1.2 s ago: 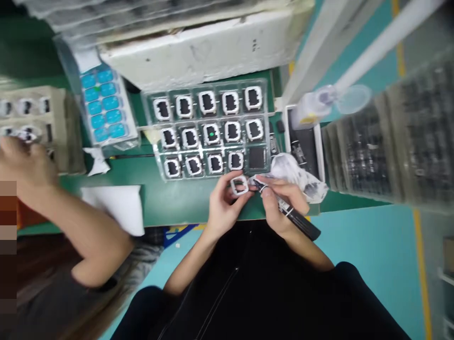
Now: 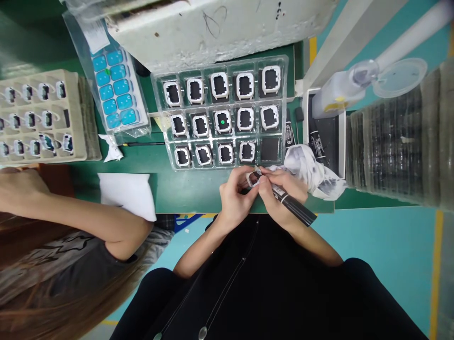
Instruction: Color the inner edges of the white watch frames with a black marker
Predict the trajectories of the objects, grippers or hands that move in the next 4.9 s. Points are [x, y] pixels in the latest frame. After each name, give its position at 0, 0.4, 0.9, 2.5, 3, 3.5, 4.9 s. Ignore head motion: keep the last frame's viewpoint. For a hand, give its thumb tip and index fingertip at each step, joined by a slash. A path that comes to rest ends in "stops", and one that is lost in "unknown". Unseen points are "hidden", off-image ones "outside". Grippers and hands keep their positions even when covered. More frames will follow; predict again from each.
black marker: [287, 200] [286, 201] [290, 202] [317, 207] [309, 206] [284, 202] [277, 202]
white watch frame: [253, 178] [253, 179] [253, 178] [274, 145] stops
white watch frame: [178, 125] [178, 125] [178, 125] [181, 123] [193, 155] [245, 174] [249, 174]
left hand: [263, 183]/[253, 171] [263, 183]/[252, 171] [267, 187]/[251, 172] [194, 128]/[174, 118] [212, 155]/[198, 145] [256, 174]/[250, 173] [257, 174]/[253, 175]
right hand: [261, 177]/[260, 184] [261, 178]/[260, 185] [263, 180]/[263, 185] [291, 182]/[295, 190] [286, 179]/[282, 188] [256, 183]/[256, 182] [253, 178]/[253, 180]

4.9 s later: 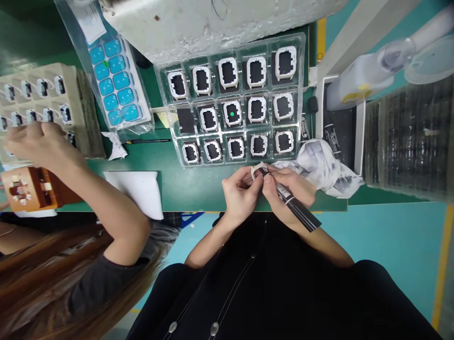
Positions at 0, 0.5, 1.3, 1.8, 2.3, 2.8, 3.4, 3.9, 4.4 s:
black marker: [291, 201] [293, 202] [302, 203] [302, 203] [304, 205] [302, 205] [299, 204] [296, 203] [291, 203]
white watch frame: [260, 172] [259, 173] [177, 118] [184, 117] stops
white watch frame: [209, 118] [209, 118] [209, 118] [209, 118] [212, 122] [248, 175] [261, 172] stops
left hand: [268, 172]/[262, 173] [268, 174]/[260, 171] [182, 120]/[164, 113] [202, 119]/[200, 124] [212, 125]/[202, 131] [257, 176]/[251, 174] [275, 175]/[266, 172] [274, 174]/[266, 175] [274, 174]/[268, 176]
right hand: [264, 176]/[264, 178] [265, 178]/[266, 181] [272, 179]/[276, 182] [273, 178]/[277, 181] [275, 181]/[280, 183] [276, 183]/[280, 183] [269, 179]/[270, 181] stops

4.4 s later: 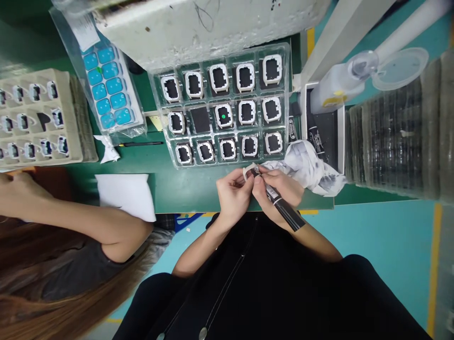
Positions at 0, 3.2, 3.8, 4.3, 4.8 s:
white watch frame: [251, 172] [199, 119] stops
white watch frame: [223, 116] hidden hidden hidden [238, 177]

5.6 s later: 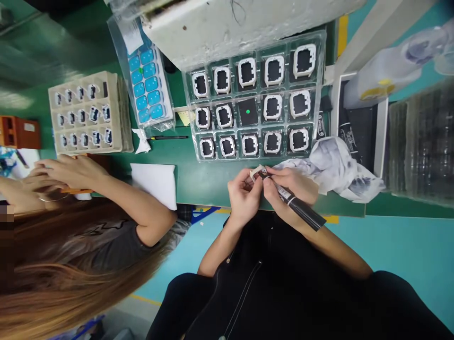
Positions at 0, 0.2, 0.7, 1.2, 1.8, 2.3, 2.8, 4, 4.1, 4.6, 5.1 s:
black marker: [294, 202] [294, 202] [292, 205] [290, 204] [297, 202] [315, 205] [310, 205] [309, 201] [306, 199] [307, 198] [302, 199]
white watch frame: [259, 174] [258, 174] [259, 174] [258, 174] [257, 174] [243, 144] [249, 111] stops
white watch frame: [272, 107] [272, 107] [272, 107] [272, 107] [272, 107] [272, 107] [272, 107] [268, 167] stops
left hand: [269, 173]/[261, 182] [268, 173]/[261, 182] [266, 174]/[260, 184] [263, 175]/[257, 186] [269, 173]/[260, 180] [256, 143]/[251, 142] [264, 102]/[252, 117] [284, 169]/[278, 173] [285, 169]/[276, 175] [286, 168]/[274, 179] [278, 169]/[266, 184]
right hand: [265, 180]/[265, 183] [264, 181]/[265, 183] [264, 181]/[265, 185] [265, 181]/[264, 188] [267, 180]/[268, 187] [286, 180]/[293, 183] [283, 183]/[293, 186] [279, 177]/[284, 178] [276, 176]/[280, 177] [277, 174]/[280, 176] [276, 174]/[276, 178]

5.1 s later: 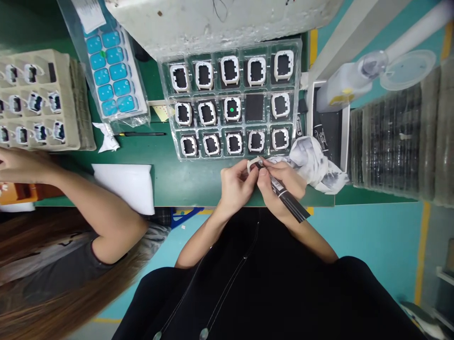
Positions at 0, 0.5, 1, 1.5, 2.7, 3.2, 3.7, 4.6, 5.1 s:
black marker: [284, 194] [283, 194] [292, 193] [307, 206] [320, 211] [314, 209] [312, 207] [310, 206] [289, 197]
white watch frame: [255, 166] [254, 167] [253, 168] [248, 145] [256, 107] stops
white watch frame: [281, 106] [281, 106] [281, 106] [281, 106] [254, 122] [257, 165] [253, 164] [246, 162] [255, 166]
left hand: [262, 166]/[250, 181] [262, 167]/[250, 180] [269, 167]/[258, 173] [259, 143]/[253, 149] [265, 137]/[249, 109] [253, 160]/[259, 160] [260, 166]/[258, 162] [259, 165]/[252, 162] [268, 167]/[260, 168]
right hand: [260, 172]/[260, 175] [260, 170]/[260, 175] [267, 171]/[270, 175] [282, 179]/[289, 184] [301, 188]/[306, 193] [294, 186]/[299, 189] [291, 185]/[298, 188] [288, 184]/[294, 186] [263, 173]/[265, 176]

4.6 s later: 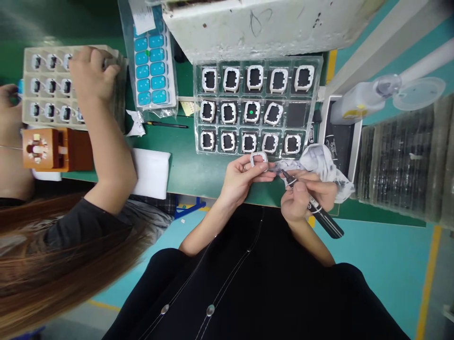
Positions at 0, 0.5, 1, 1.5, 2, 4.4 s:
black marker: [314, 207] [296, 196] [296, 195] [294, 196] [294, 195] hidden
white watch frame: [259, 161] [266, 166] [267, 167] [267, 167] [267, 167] [295, 113]
left hand: [271, 163]/[264, 162] [278, 168]/[270, 169] [277, 167]/[270, 169] [276, 168]/[270, 172] [274, 168]/[269, 172] [214, 58]/[209, 62]
right hand: [296, 184]/[301, 187] [274, 172]/[275, 174] stops

